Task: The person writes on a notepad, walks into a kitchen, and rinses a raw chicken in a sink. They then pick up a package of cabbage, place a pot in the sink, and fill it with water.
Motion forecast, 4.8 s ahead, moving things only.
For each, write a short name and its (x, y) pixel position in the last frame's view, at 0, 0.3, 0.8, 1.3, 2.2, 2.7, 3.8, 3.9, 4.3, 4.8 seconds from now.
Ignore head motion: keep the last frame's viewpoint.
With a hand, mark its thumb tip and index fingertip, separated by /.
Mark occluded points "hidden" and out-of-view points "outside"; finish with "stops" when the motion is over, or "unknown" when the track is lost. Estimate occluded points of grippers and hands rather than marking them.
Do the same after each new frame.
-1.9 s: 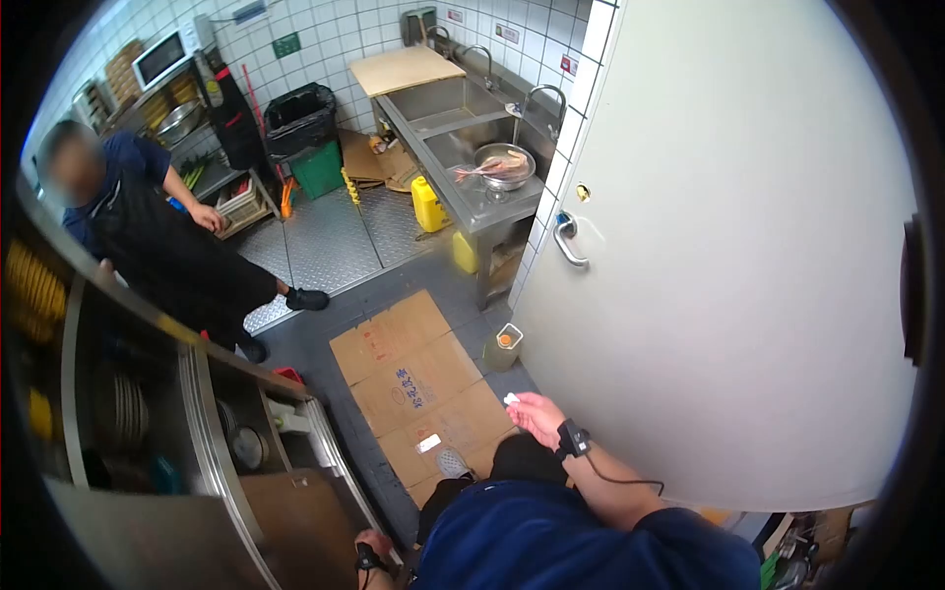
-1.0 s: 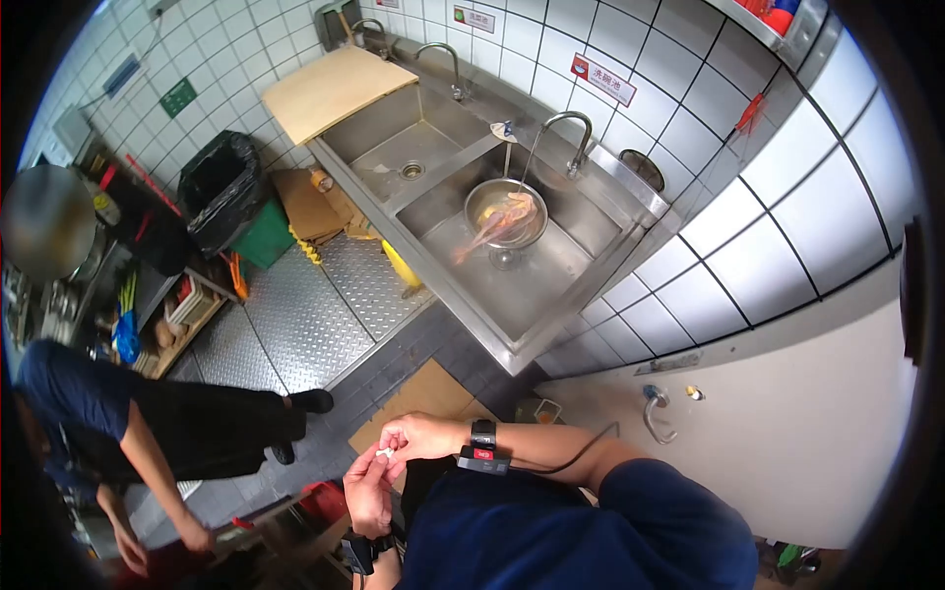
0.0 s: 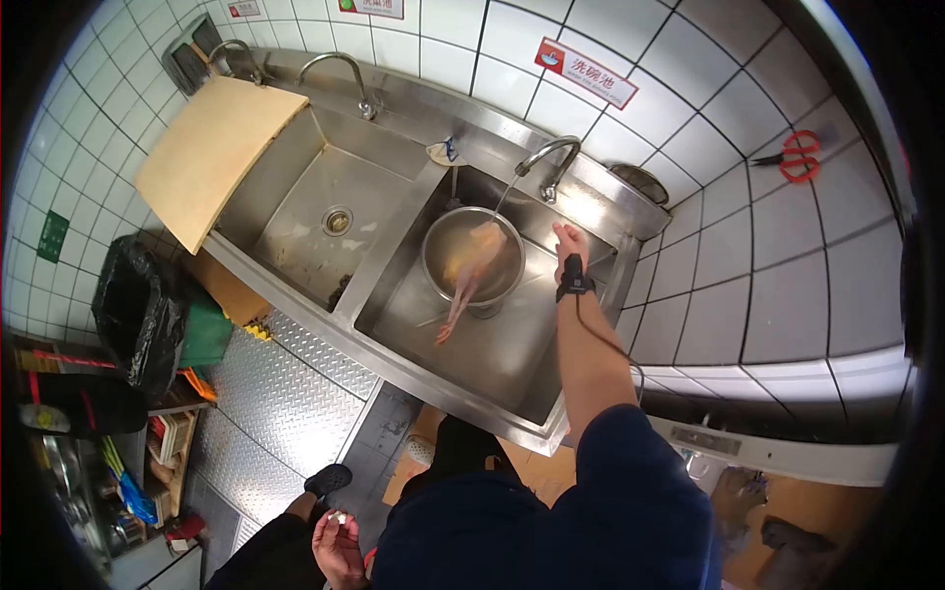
small crumpled white paper: (340, 518) (335, 494) (340, 478) (342, 481) (344, 510) (354, 512) (242, 503) (233, 497) (162, 403) hidden
left hand: (329, 530)/(332, 516) (326, 494)/(325, 489) (332, 480)/(331, 473) (330, 481)/(332, 475) (336, 513)/(336, 506) (345, 517)/(340, 506) (237, 504)/(240, 505) (228, 499)/(231, 501) (183, 481)/(187, 475) (140, 484)/(140, 477)
right hand: (557, 223)/(562, 229) (540, 195)/(557, 198) (550, 188)/(552, 196) (551, 217)/(555, 216) (457, 298)/(458, 280) (468, 268)/(458, 280) (249, 511)/(232, 497) (238, 505)/(229, 497) (164, 407)/(167, 407) (118, 381)/(120, 379)

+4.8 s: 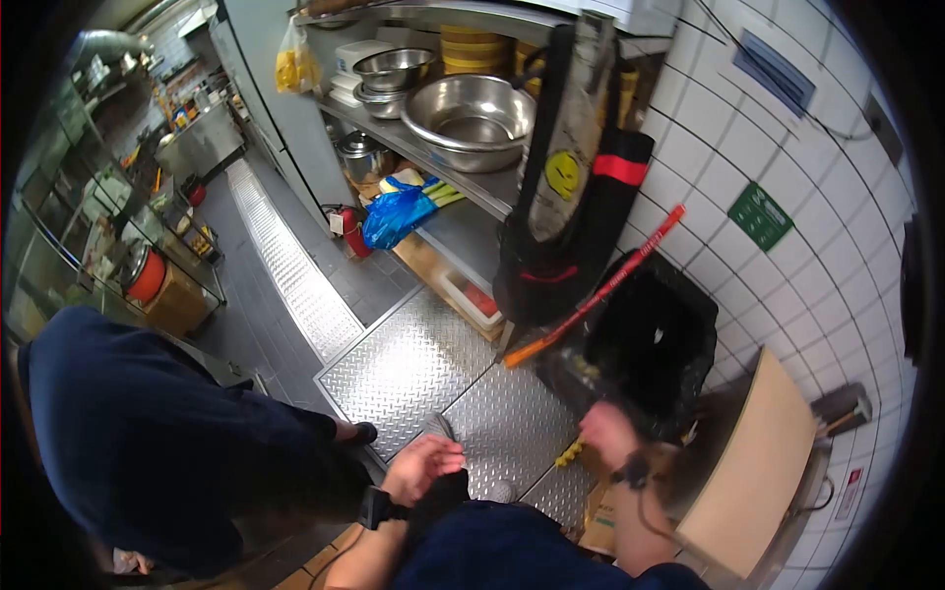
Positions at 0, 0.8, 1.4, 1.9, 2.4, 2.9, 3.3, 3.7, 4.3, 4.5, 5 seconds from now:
wrapped pack of baby cabbage with label: (396, 183) (396, 183) (396, 183) (396, 183) (396, 183) (409, 193) (414, 196) (391, 186) (246, 196) (205, 189) (181, 162)
left hand: (440, 443)/(451, 444) (323, 400)/(324, 402) (308, 424)/(314, 423) (227, 354)/(229, 356) (240, 327)/(241, 330) (255, 279)/(258, 282) (255, 312)/(256, 315) (250, 286)/(253, 291) (210, 221)/(218, 227) (198, 201)/(204, 202) (177, 174)/(184, 172)
right hand: (593, 419)/(592, 413) (450, 320)/(456, 324) (367, 257)/(377, 255) (354, 212)/(360, 218) (380, 195)/(384, 203) (403, 202)/(404, 207) (422, 184)/(420, 189) (393, 177)/(395, 183) (248, 192)/(252, 199) (210, 185)/(215, 188) (195, 150)/(192, 155)

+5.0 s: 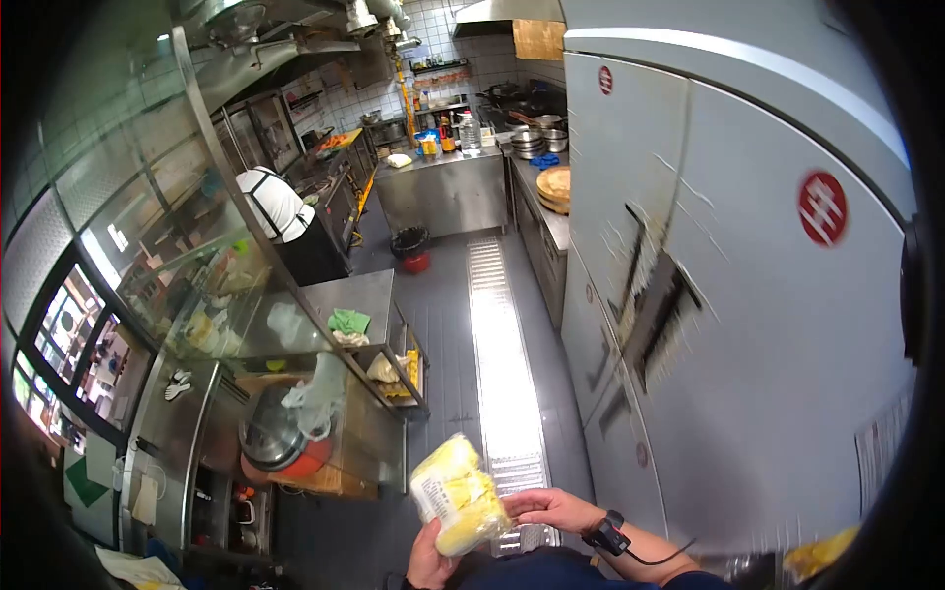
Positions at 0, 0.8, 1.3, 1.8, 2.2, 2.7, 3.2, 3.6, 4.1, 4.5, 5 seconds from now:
wrapped pack of baby cabbage with label: (459, 494) (435, 259) (415, 212) (382, 197) (363, 178) (342, 172) (324, 175) (323, 170) (338, 156) (360, 145) (355, 143)
left hand: (439, 522)/(457, 511) (412, 254)/(427, 259) (400, 204)/(413, 206) (370, 189)/(377, 192) (353, 168)/(357, 173) (333, 161)/(338, 164) (315, 164)/(320, 168) (316, 161)/(316, 165) (331, 144)/(332, 148) (353, 133)/(354, 137) (349, 130)/(351, 132)
right hand: (522, 518)/(501, 501) (572, 404)/(575, 416) (525, 250)/(528, 255) (476, 208)/(477, 213) (455, 209)/(457, 216) (390, 162)/(397, 157) (394, 166)/(398, 158) (394, 156)/(399, 153) (359, 141)/(359, 146) (361, 130)/(359, 136) (396, 136)/(394, 139)

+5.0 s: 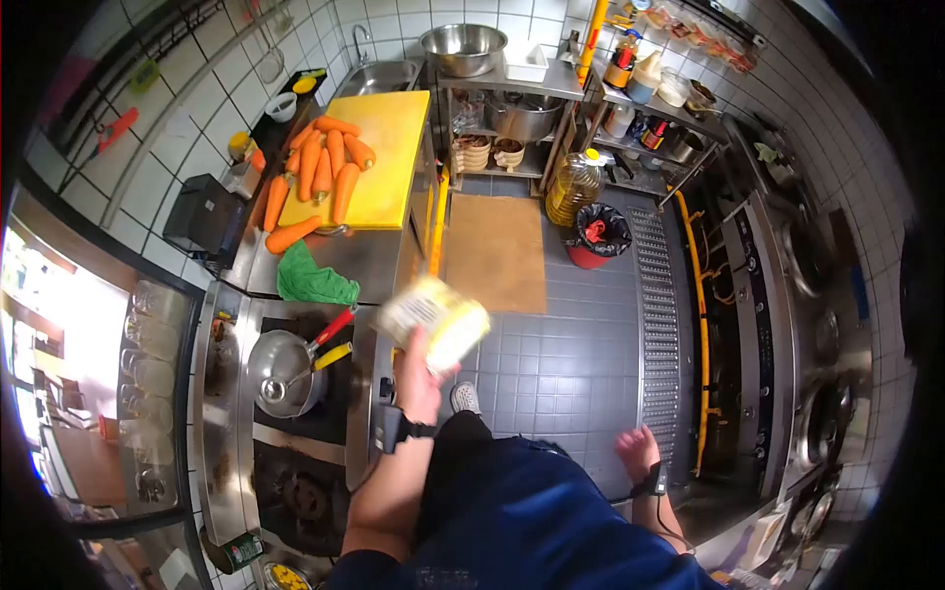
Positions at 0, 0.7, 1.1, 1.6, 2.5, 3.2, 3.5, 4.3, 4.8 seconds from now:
wrapped pack of baby cabbage with label: (434, 323) (339, 234) stops
metal pressure cooker pot with black handle: hidden hidden hidden hidden (381, 392) (428, 410) (480, 438) (425, 565) (369, 209)
left hand: (417, 331)/(429, 324) (450, 407)/(452, 406) (516, 454)/(520, 453) (510, 470)/(507, 462) (407, 401)/(411, 400) (480, 423)/(479, 422) (526, 434)/(525, 436) (566, 543)/(557, 547) (500, 311)/(500, 312)
right hand: (641, 425)/(632, 432) (546, 251)/(544, 263) (460, 323)/(460, 326) (426, 364)/(426, 357) (402, 359)/(406, 356) (392, 377)/(397, 374) (414, 391)/(421, 386) (483, 404)/(484, 408) (525, 221)/(517, 233)

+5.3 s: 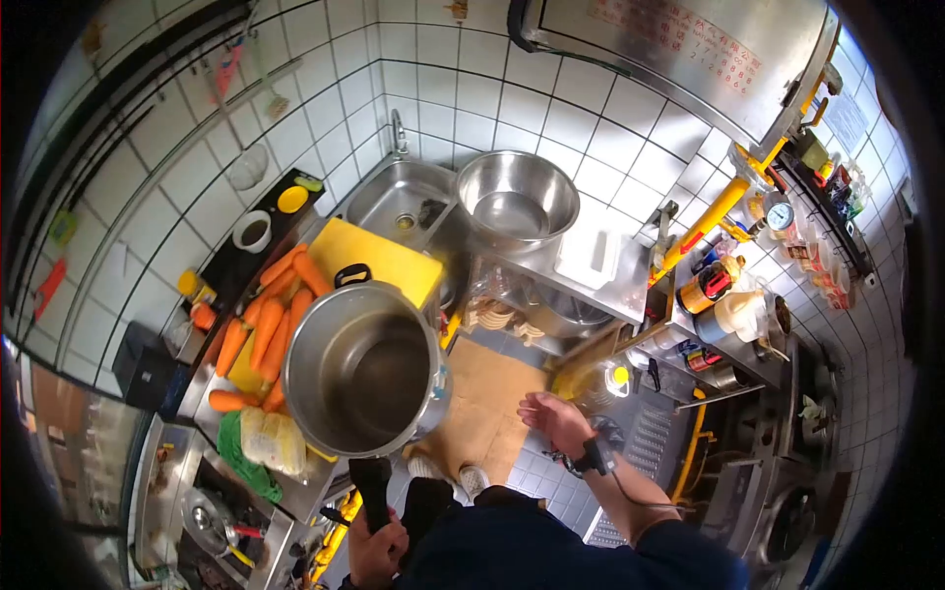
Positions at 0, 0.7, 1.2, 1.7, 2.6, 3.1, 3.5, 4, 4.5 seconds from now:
metal pressure cooker pot with black handle: (365, 370) (351, 237) (396, 177) (390, 186) (399, 204) stops
left hand: (395, 527)/(394, 521) (348, 348)/(344, 340) (416, 226)/(413, 229) (412, 210)/(409, 216) (402, 247)/(397, 246) (390, 305)/(390, 308) (397, 296)/(396, 298) (396, 299)/(393, 303) (370, 311)/(367, 316)
right hand: (542, 396)/(529, 399) (593, 273)/(568, 292) (583, 244)/(563, 269) (573, 256)/(575, 262) (477, 115)/(454, 130) (423, 118)/(412, 137) (414, 126)/(406, 145) (415, 126)/(408, 141) (427, 169)/(434, 180)

